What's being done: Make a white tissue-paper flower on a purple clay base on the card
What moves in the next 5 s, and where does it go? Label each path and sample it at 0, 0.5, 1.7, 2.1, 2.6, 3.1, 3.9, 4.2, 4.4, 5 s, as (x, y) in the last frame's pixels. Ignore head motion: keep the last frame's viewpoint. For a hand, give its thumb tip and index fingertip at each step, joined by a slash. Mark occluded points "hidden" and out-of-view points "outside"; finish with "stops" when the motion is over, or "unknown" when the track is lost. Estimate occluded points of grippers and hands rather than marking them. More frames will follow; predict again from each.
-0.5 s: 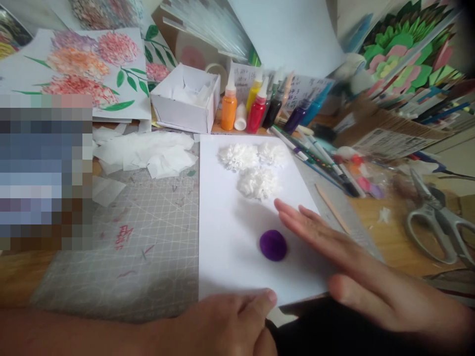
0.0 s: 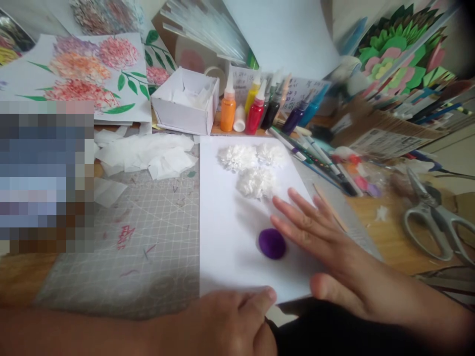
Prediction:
right hand: (298, 303)/(271, 226) (295, 311)/(272, 224) (283, 338)/(259, 243) (289, 353)/(267, 238) outside/(265, 250) outside/(255, 252) (296, 295)/(276, 233) (296, 297)/(274, 232) (293, 295)/(271, 229) (291, 313)/(271, 227)

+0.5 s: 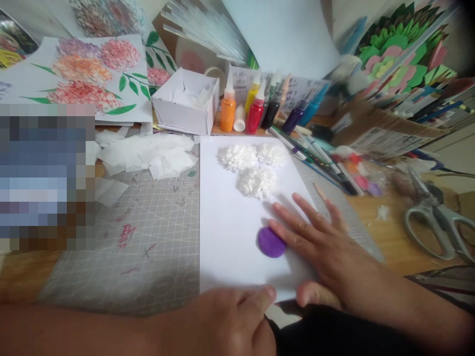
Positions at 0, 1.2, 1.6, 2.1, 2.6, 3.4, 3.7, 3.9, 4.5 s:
left hand: (254, 326)/(253, 340) (277, 347)/(254, 337) (273, 345)/outside (276, 349)/outside (270, 337)/(256, 349) (253, 255)/(262, 233) (256, 252)/(262, 235) (253, 252)/(261, 235) (257, 247)/(262, 233)
right hand: (294, 309)/(271, 224) (282, 336)/(258, 242) (288, 351)/(266, 237) outside/(264, 249) outside/(253, 251) (295, 293)/(274, 232) (294, 295)/(273, 231) (291, 293)/(270, 228) (290, 311)/(270, 226)

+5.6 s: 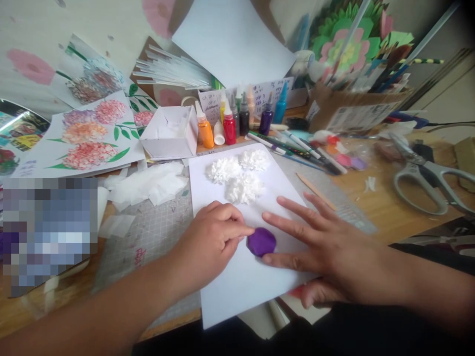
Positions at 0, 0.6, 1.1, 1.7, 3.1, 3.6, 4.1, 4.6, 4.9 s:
wooden sculpting stick: (315, 192) (315, 192) (315, 192) hidden hidden (315, 191) (329, 172) (303, 179) (280, 194)
bunch of white tissue squares: (151, 184) (151, 184) (151, 184) (151, 184) (141, 177) (195, 203) (194, 205) (191, 196) (191, 196)
left hand: (238, 231)/(258, 234) (233, 234)/(260, 230) (234, 234)/(261, 230) (284, 321)/(281, 322) (170, 185)/(165, 183) (204, 234)/(199, 182) (180, 216)/(179, 223) (253, 224)/(253, 229) (250, 229)/(250, 234)
right hand: (302, 307)/(262, 258) (301, 295)/(267, 224) (285, 268)/(263, 216) (317, 181)/(309, 171) (318, 186)/(300, 184) (326, 183)/(309, 186) (335, 174)/(322, 171) (303, 178)/(299, 193) (273, 191)/(277, 205)

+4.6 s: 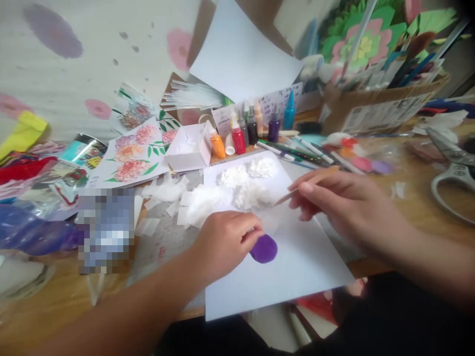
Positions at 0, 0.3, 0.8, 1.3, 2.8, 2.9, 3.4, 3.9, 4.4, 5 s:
wooden sculpting stick: (301, 189) (280, 199) (277, 200) (275, 199) (278, 195) (274, 200) (271, 197) (266, 209) (265, 204) (264, 203)
left hand: (257, 231)/(258, 236) (256, 235)/(255, 241) (253, 238)/(255, 243) (250, 237)/(253, 242) (247, 221)/(249, 225) (239, 216)/(240, 219) (245, 237)/(244, 245) (249, 237)/(248, 246) (221, 201)/(221, 197) (247, 232)/(245, 244)
right hand: (297, 189)/(297, 203) (273, 200)/(278, 214) (273, 202)/(276, 216) (267, 205)/(270, 216) (274, 192)/(274, 200) (269, 199)/(271, 206) (264, 198)/(268, 208) (261, 211)/(266, 223) (259, 204)/(262, 216) (257, 204)/(264, 216)

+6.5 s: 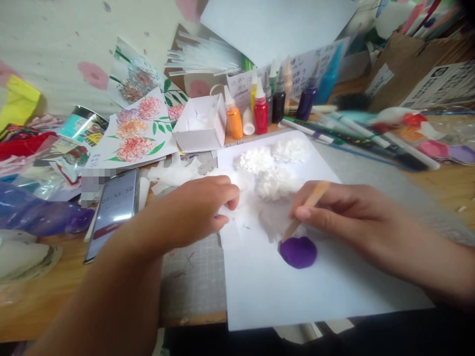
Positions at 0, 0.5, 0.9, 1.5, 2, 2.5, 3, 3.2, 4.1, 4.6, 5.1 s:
wooden sculpting stick: (304, 213) (301, 210) (298, 215) (296, 195) (296, 218) (309, 198) (315, 190) (325, 187) (294, 211) (296, 213) (319, 193)
small white tissue square: hidden hidden hidden hidden (255, 207) (286, 240) (290, 229) (290, 229) hidden hidden hidden
left hand: (222, 216)/(228, 214) (248, 221)/(246, 229) (238, 199)/(230, 204) (267, 229)/(261, 218) (239, 198)/(242, 205) (264, 240)/(260, 251) (245, 209)/(244, 215) (258, 237)/(258, 247) (270, 239)/(263, 251) (262, 215)/(266, 201) (265, 206)/(263, 193)
right hand: (290, 210)/(298, 232) (285, 207)/(297, 224) (284, 218)/(288, 230) (295, 192)/(295, 204) (286, 217)/(292, 232) (296, 201)/(300, 218) (305, 189)/(304, 204) (313, 183)/(309, 196) (285, 214)/(291, 231) (287, 214)/(307, 232) (310, 187)/(307, 199)

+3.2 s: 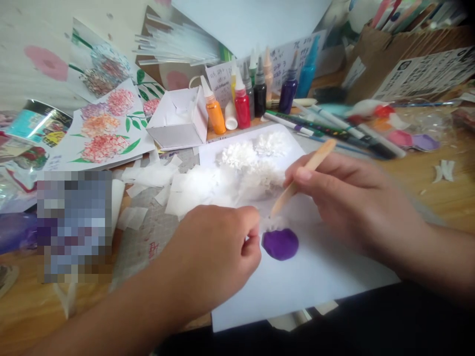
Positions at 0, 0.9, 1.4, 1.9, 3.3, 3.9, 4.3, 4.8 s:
wooden sculpting stick: (302, 179) (275, 206) (277, 207) (297, 185) (281, 211) (298, 191) (281, 229) (290, 198)
small white tissue square: hidden hidden hidden hidden hidden hidden (244, 217) (278, 238)
left hand: (242, 235)/(241, 245) (254, 236)/(247, 249) (246, 212)/(249, 197) (248, 203)/(246, 189) (258, 241)/(255, 249) (244, 225)/(243, 208) (231, 207)/(236, 211) (265, 249)/(270, 261)
right hand: (291, 176)/(288, 190) (266, 209)/(273, 226) (268, 209)/(288, 226) (288, 180)/(287, 192) (272, 214)/(279, 236) (291, 183)/(285, 190) (273, 233)/(278, 248) (278, 198)/(283, 211)

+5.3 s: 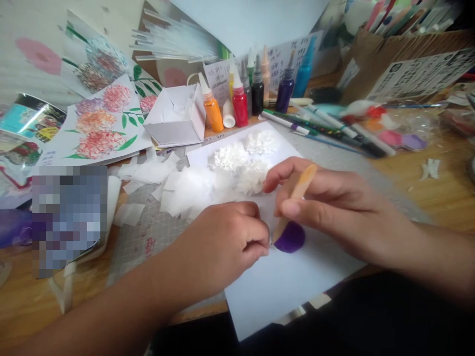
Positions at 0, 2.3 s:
wooden sculpting stick: (294, 204) (359, 160)
small white tissue square: (272, 237) (283, 248)
right hand: (277, 206)/(288, 227) (354, 149)/(339, 165)

